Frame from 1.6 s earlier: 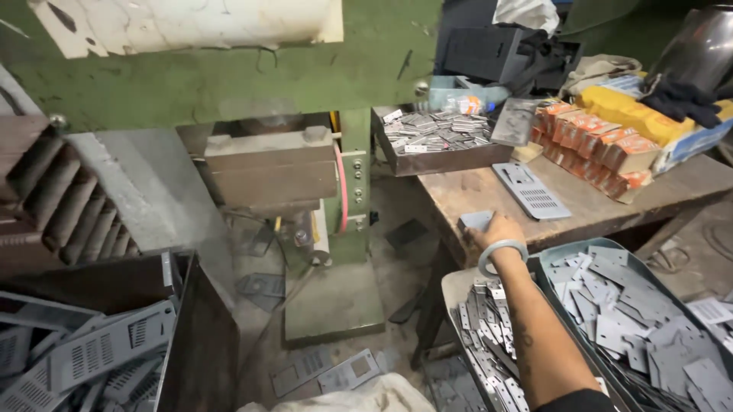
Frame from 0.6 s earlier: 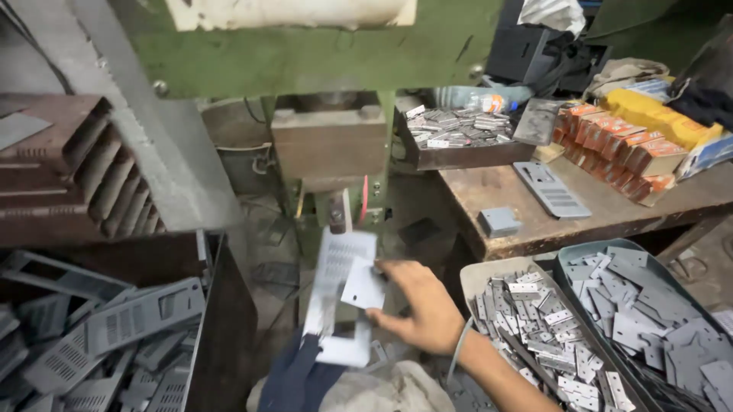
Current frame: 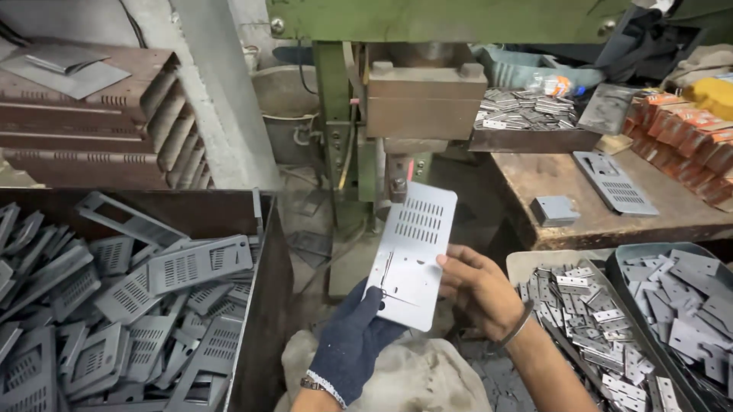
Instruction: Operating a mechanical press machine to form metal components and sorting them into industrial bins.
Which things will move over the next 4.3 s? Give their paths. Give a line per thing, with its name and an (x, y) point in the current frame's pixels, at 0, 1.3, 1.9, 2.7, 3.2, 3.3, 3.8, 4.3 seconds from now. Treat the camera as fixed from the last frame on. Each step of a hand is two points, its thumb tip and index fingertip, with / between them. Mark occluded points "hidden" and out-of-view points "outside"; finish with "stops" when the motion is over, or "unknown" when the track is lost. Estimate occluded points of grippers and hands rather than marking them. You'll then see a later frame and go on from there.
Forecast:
small gray metal plate: (410, 280) (399, 292) (416, 284) (420, 198) (416, 195) (419, 194) (421, 191) (424, 185)
gray vented metal panel: (412, 254) (405, 266) (426, 257) (418, 191) stops
left hand: (374, 290)/(386, 275) (367, 302)/(375, 287) (385, 295)/(385, 280) (392, 203)/(401, 202) (393, 221)/(387, 191) (397, 217)/(391, 188) (399, 212)/(393, 187) (406, 202)/(385, 169)
right hand: (444, 258)/(437, 251) (423, 280)/(426, 266) (447, 274)/(454, 260) (446, 180)/(448, 173) (441, 179)/(441, 173) (444, 176)/(444, 169) (448, 173)/(451, 171) (454, 161)/(451, 154)

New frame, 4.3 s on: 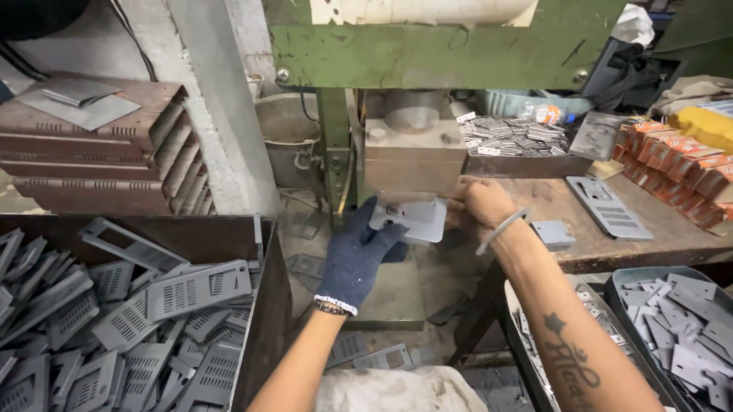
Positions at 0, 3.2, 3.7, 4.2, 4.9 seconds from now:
gray vented metal panel with hinge: hidden (112, 341) (159, 314) (321, 312) (391, 312)
left hand: (399, 230)/(379, 198) (110, 399)/(121, 346) (122, 327)/(161, 317) (293, 291)/(308, 307) (376, 280)/(382, 291)

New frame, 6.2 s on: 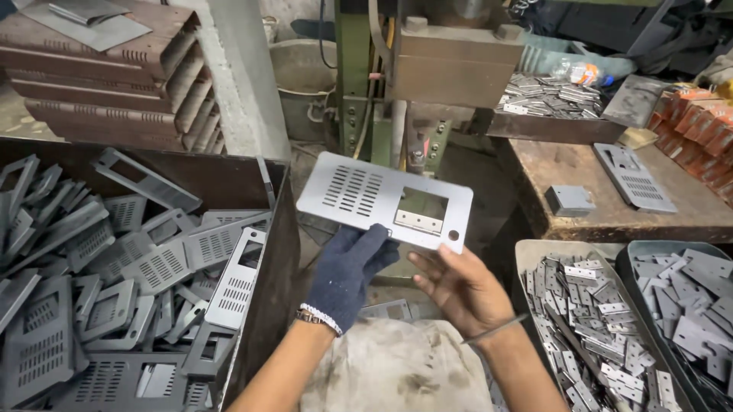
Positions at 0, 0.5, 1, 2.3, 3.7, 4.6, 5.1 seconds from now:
gray vented metal panel with hinge: (385, 203) (380, 193) (378, 190) (388, 133) (392, 129) (396, 131) (400, 136)
left hand: (376, 230)/(381, 217) (372, 228)/(376, 214) (370, 228)/(377, 218) (387, 153)/(384, 148) (387, 150)/(385, 146) (355, 137)/(357, 139) (361, 137)/(359, 139)
right hand: (443, 251)/(427, 232) (456, 248)/(449, 242) (457, 244)/(450, 238) (464, 158)/(461, 160) (463, 157)/(462, 159) (468, 160)/(467, 163) (479, 165)/(475, 166)

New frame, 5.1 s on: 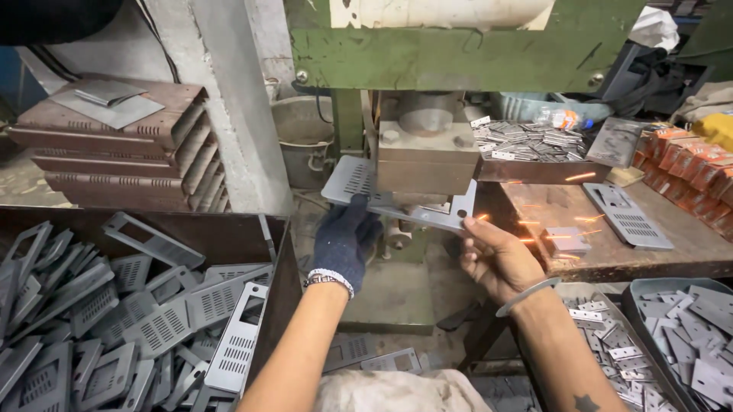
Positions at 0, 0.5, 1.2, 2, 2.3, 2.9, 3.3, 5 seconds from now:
gray vented metal panel with hinge: (395, 197) (383, 188) (359, 184) (367, 235) (363, 229) (348, 236) (354, 246) (409, 314)
left hand: (359, 200)/(358, 200) (336, 189)/(346, 187) (339, 193)/(345, 197) (343, 251)/(343, 245) (338, 248)/(339, 242) (318, 256)/(319, 242) (328, 264)/(330, 248) (386, 300)/(386, 287)
right hand: (472, 222)/(469, 222) (448, 216)/(445, 217) (487, 229)/(477, 237) (566, 244)/(588, 244) (577, 251)/(594, 254) (589, 255)/(602, 260) (525, 268)/(524, 265) unknown

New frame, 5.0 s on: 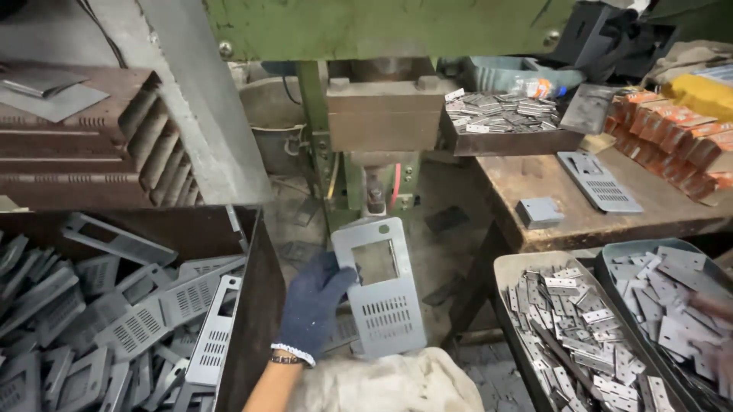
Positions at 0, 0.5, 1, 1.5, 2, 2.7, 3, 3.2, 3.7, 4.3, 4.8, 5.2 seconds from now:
gray vented metal panel with hinge: (379, 288) (383, 281) (390, 281) (407, 295) (459, 278) (590, 277) (597, 280) (594, 277) (597, 281) (602, 281) (600, 283) (603, 292)
long metal hand file: (559, 355) (559, 355) (559, 355) (559, 355) (559, 355) (640, 288) (628, 308) outside outside (641, 292) outside outside
left hand: (354, 277)/(355, 264) (352, 269)/(354, 255) (358, 273)/(357, 257) (380, 289)/(380, 265) (439, 269)/(441, 256) (582, 283)/(569, 279) (584, 288)/(567, 278) (582, 287)/(568, 278) (583, 291)/(571, 283) (585, 294)/(581, 280) (582, 297)/(578, 279) (585, 305)/(580, 284)

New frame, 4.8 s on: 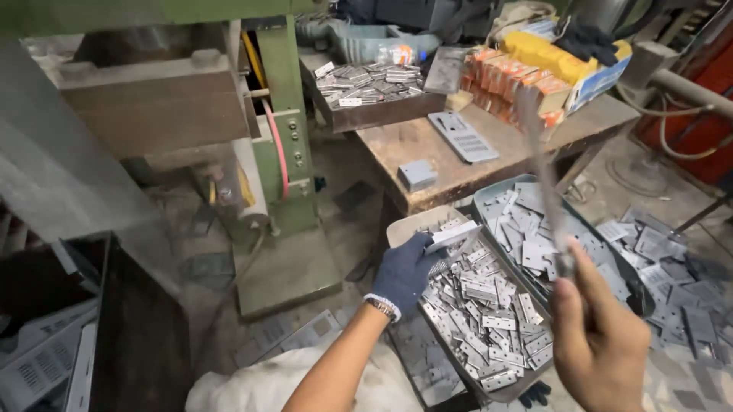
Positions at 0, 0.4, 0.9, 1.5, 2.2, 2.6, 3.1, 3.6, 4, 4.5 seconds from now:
gray vented metal panel with hinge: (451, 240) (454, 249) (457, 251) (446, 240) (405, 259) (405, 291) (439, 272) (422, 271) (413, 235) (400, 216)
long metal hand file: (545, 183) (542, 202) (497, 250) (510, 266) hidden hidden hidden hidden (493, 302) (441, 291)
left hand: (439, 257)/(435, 242) (442, 264)/(437, 246) (439, 265)/(439, 247) (421, 232)/(426, 218) (357, 227)/(365, 226) (374, 229)/(416, 221) (422, 276)/(439, 264) (399, 252)/(392, 248) (401, 210)/(396, 202) (380, 189)/(377, 183)
right hand: (543, 294)/(552, 262) (531, 303)/(537, 271) (526, 302)/(530, 274) (540, 324)/(546, 302) (463, 340)/(490, 271) (464, 346)/(442, 310) (469, 329)/(452, 292) (466, 333)/(486, 296) (506, 347)/(516, 327) (469, 347)/(472, 314)

